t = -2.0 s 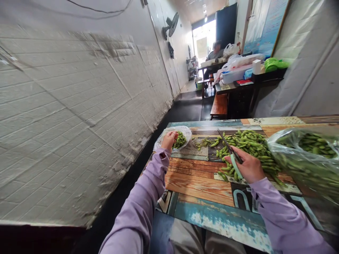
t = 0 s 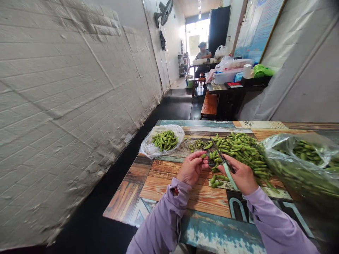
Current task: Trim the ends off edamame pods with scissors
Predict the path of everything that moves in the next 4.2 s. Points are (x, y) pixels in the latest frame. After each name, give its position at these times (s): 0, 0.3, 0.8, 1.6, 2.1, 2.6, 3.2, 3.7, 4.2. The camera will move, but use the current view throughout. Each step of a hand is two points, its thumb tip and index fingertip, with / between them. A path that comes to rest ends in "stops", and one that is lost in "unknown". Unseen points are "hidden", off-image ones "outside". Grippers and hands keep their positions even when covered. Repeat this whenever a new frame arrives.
scissors with mint green handles: (224, 161) (219, 164) (216, 167) (215, 167) (217, 168) (220, 163) (214, 167) stops
green edamame pod: (204, 156) (203, 157) (199, 155) (198, 156) (199, 156) (196, 156) (198, 157) stops
left hand: (205, 159)/(205, 154) (204, 157)/(206, 156) (200, 153)/(200, 152) (206, 159)/(206, 158) (206, 159)/(206, 159) (203, 158)/(200, 156) (202, 157)/(201, 154) (206, 159)/(204, 156) (206, 158)/(203, 157)
right hand: (219, 168)/(220, 156) (216, 170)/(215, 157) (214, 174)/(212, 159) (214, 175)/(212, 161) (214, 176)/(212, 161) (217, 170)/(216, 157) (213, 175)/(212, 159) stops

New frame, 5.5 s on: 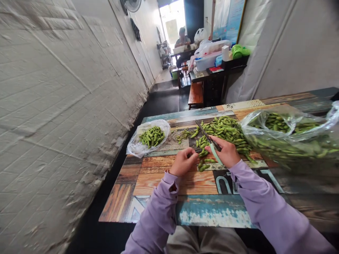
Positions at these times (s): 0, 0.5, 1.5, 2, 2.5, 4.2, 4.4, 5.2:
scissors with mint green handles: (211, 143) (208, 142) (202, 153) (205, 149) (201, 153) hidden hidden (214, 141)
green edamame pod: hidden (201, 158) (182, 147) (184, 146) (181, 146) hidden hidden hidden
green edamame pod: hidden hidden hidden hidden hidden (195, 134) (195, 133) (190, 149)
left hand: (197, 154)/(195, 157) (200, 163)/(201, 162) (190, 148)/(190, 146) (189, 147)/(188, 146) (182, 144)/(183, 142) (190, 141)/(188, 138) (196, 138)/(196, 138) (192, 146)/(190, 146)
right hand: (206, 147)/(207, 137) (205, 148)/(206, 138) (200, 161)/(197, 146) (202, 155)/(201, 144) (199, 161)/(197, 147) unknown

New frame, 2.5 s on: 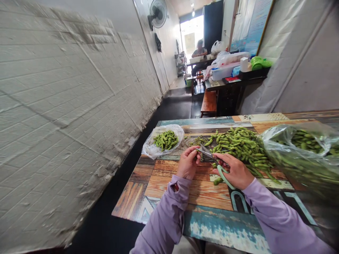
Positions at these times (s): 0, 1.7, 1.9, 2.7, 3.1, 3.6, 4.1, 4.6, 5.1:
scissors with mint green handles: (217, 162) hidden hidden (232, 151) (224, 154) (218, 160) (220, 161) (223, 155) (218, 159)
green edamame pod: hidden (211, 142) (211, 141) (206, 157) (206, 151) (199, 152) (199, 152) (197, 149) (200, 151)
left hand: (199, 151)/(199, 148) (206, 148)/(204, 145) (212, 146)/(212, 146) (209, 154)/(206, 154) (207, 152)/(207, 150) (208, 153)/(206, 152) (208, 153)/(207, 154) (203, 149)/(198, 149) (206, 150)/(204, 150)

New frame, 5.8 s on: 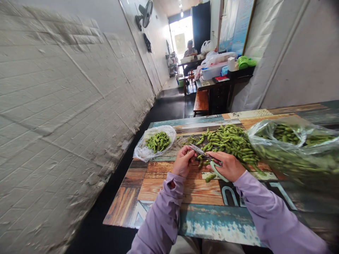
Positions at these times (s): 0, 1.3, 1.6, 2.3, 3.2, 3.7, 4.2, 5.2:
scissors with mint green handles: (209, 159) (219, 150) (216, 151) (210, 158) (209, 158) (209, 158) (215, 154) (210, 157)
green edamame pod: hidden (204, 157) (197, 149) (190, 151) (192, 150) (191, 149) (191, 149) (188, 148)
left hand: (197, 150)/(194, 151) (204, 158)/(205, 159) (199, 150)/(201, 148) (199, 150)/(196, 151) (198, 150)/(197, 151) (198, 149)/(198, 151) (195, 149)/(192, 150) (192, 147)/(189, 149)
right hand: (208, 167)/(206, 155) (214, 154)/(216, 144) (213, 157)/(213, 146) (208, 167)/(206, 153) (207, 166)/(205, 153) (207, 166)/(205, 154) (211, 159)/(210, 149) (208, 166)/(206, 153)

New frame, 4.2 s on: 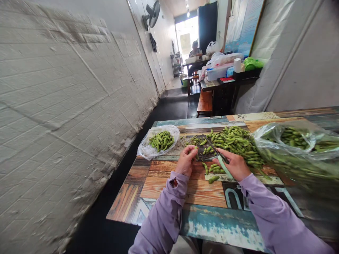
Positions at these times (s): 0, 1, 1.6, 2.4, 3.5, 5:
green edamame pod: (194, 149) (192, 148) (192, 148) (168, 137) hidden hidden
left hand: (198, 149)/(195, 150) (196, 147)/(193, 149) (197, 148)/(193, 149) (171, 133)/(170, 133) (151, 144)/(152, 145) (164, 121)/(163, 113)
right hand: (215, 160)/(214, 149) (211, 166)/(209, 153) (212, 166)/(210, 154) (216, 159)/(216, 147) stops

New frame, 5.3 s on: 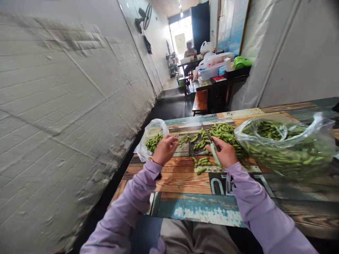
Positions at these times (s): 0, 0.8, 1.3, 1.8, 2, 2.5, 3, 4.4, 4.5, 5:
scissors with mint green handles: (211, 143) (211, 143) (203, 151) (197, 156) stops
green edamame pod: hidden (191, 157) (185, 150) (179, 151) (179, 152) stops
left hand: (176, 144)/(178, 143) (195, 160)/(192, 161) (186, 152)/(187, 150) (183, 150)/(184, 151) (183, 150)/(186, 150) (185, 151)/(188, 152) (186, 152)/(188, 155) stops
right hand: (206, 146)/(209, 138) (206, 147)/(209, 139) (200, 158)/(200, 147) (196, 164)/(193, 151) (197, 164)/(194, 150) (197, 164)/(194, 151) (198, 165)/(194, 153) stops

